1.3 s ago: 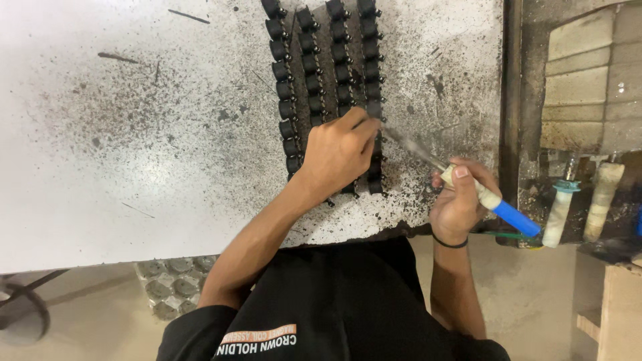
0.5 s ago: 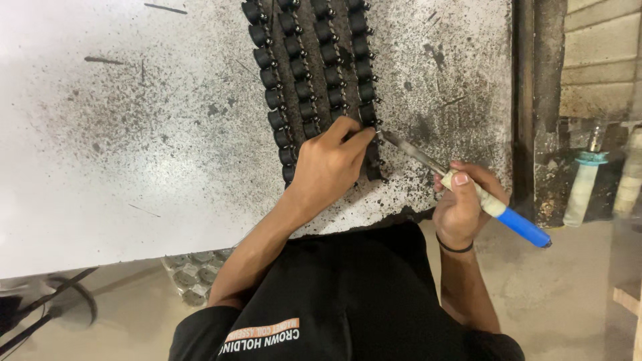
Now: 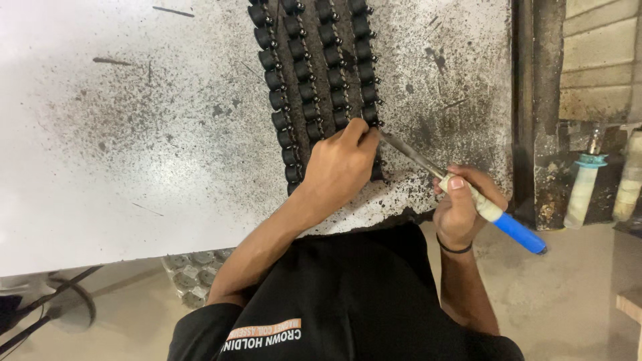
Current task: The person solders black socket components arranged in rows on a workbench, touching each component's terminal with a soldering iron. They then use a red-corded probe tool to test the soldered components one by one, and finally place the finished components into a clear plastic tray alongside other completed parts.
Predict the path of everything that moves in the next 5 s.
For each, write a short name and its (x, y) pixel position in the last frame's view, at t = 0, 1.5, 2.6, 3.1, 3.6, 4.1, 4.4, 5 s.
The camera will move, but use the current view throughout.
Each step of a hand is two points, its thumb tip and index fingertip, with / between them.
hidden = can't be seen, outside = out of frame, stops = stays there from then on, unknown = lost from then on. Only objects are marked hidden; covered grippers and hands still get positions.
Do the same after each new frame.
soldering iron with blue and cream handle: (467, 195) (473, 210) (472, 209) (474, 227) (472, 231) (471, 229) (466, 236) (468, 239)
left hand: (368, 147)/(376, 133) (367, 166)/(376, 153) (368, 165)/(375, 155) (370, 162)/(376, 152) (368, 187)/(377, 174) (372, 193)/(377, 175) (369, 189)/(376, 174) (368, 187)/(376, 172)
right hand: (460, 180)/(457, 170) (467, 196)/(463, 187) (468, 196)/(463, 188) (457, 213)/(461, 201) (463, 218)/(460, 207) (463, 216)/(460, 207) (461, 223)/(459, 212) (461, 226)/(460, 214)

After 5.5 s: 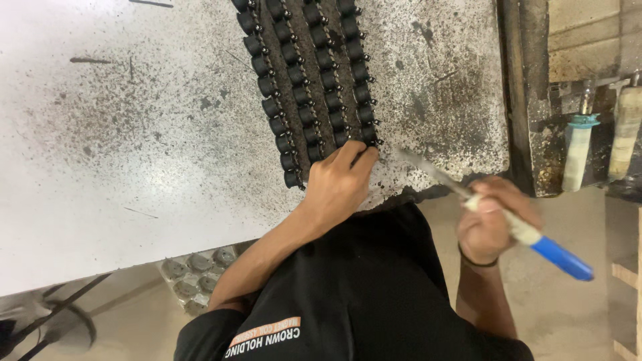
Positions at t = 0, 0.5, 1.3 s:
soldering iron with blue and cream handle: (498, 216) (637, 202) hidden
left hand: (363, 164)/(375, 150) (335, 196)/(340, 189) (215, 199)/(214, 195)
right hand: (490, 206)/(489, 196) outside/(636, 194) unknown

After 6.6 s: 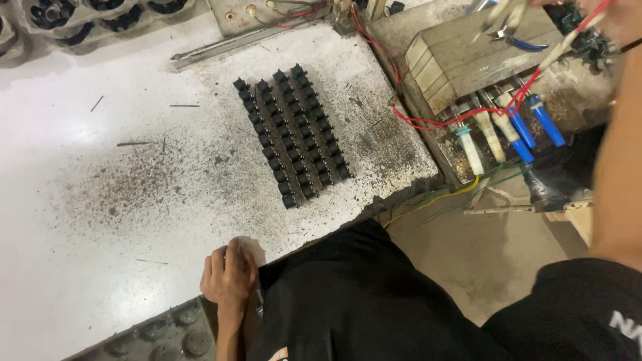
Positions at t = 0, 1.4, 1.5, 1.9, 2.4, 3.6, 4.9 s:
white test probes with red cord: (507, 15) (399, 109) (404, 114) (398, 129) (399, 141) (378, 158) (368, 135)
right hand: outside (398, 113)/(393, 104) (402, 120)/(393, 112) (396, 134)/(386, 127) (388, 147)/(387, 138) (370, 165)/(368, 159) (362, 137)/(359, 133)

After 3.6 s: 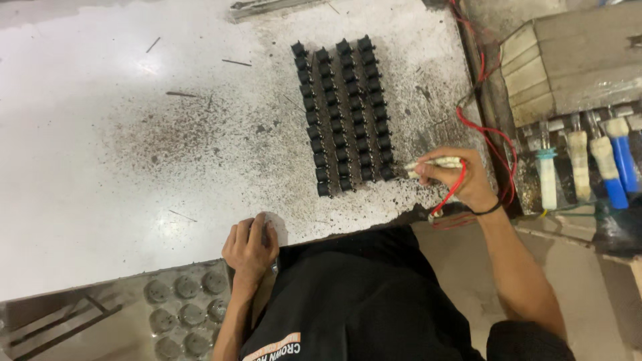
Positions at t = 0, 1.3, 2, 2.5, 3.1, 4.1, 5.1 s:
white test probes with red cord: (431, 164) (427, 134) (426, 120) (425, 104) (422, 87) (422, 55) (411, 38)
right hand: (420, 170)/(419, 163) (418, 136)/(417, 131) (412, 122)/(412, 116) (415, 106)/(414, 101) (411, 90)/(409, 83) (410, 61)/(410, 54) (399, 39)/(399, 33)

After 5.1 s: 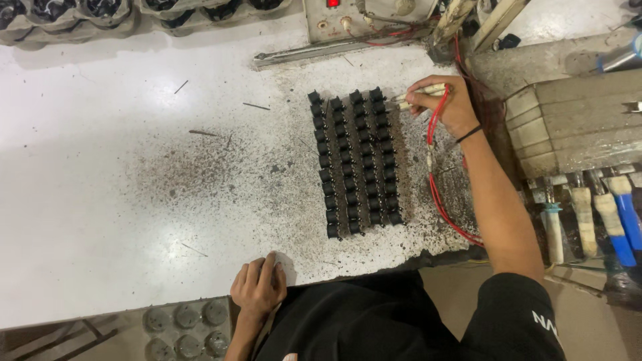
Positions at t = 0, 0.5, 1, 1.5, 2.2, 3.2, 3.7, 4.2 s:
white test probes with red cord: (421, 94) (413, 81) (391, 82) (400, 86) (416, 82) (400, 101) (402, 110) (396, 117)
right hand: (411, 95)/(410, 89) (400, 83)/(401, 78) (379, 84)/(379, 78) (389, 93)/(390, 84) (404, 88)/(406, 80) (388, 107)/(388, 100) (393, 116)/(394, 109) (386, 122)/(385, 115)

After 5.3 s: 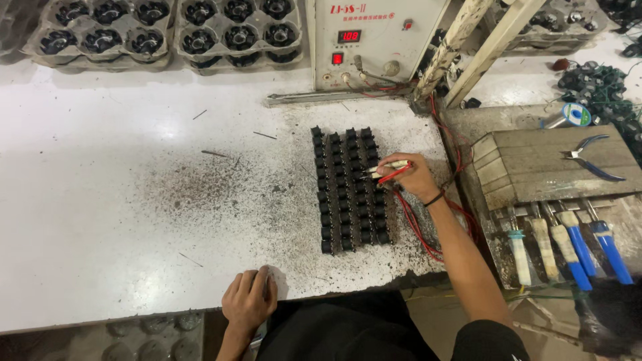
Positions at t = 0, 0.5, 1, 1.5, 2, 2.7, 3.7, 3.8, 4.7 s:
white test probes with red cord: (389, 168) (393, 182) (400, 189) (393, 193) (398, 207) (401, 218) (399, 233) (399, 232) (381, 239)
right hand: (379, 171)/(379, 166) (384, 186)/(386, 180) (389, 194)/(391, 187) (383, 196)/(383, 191) (388, 212)/(389, 205) (393, 226)/(394, 216) (389, 240)/(390, 229) (388, 239)/(389, 227) (372, 248)/(373, 236)

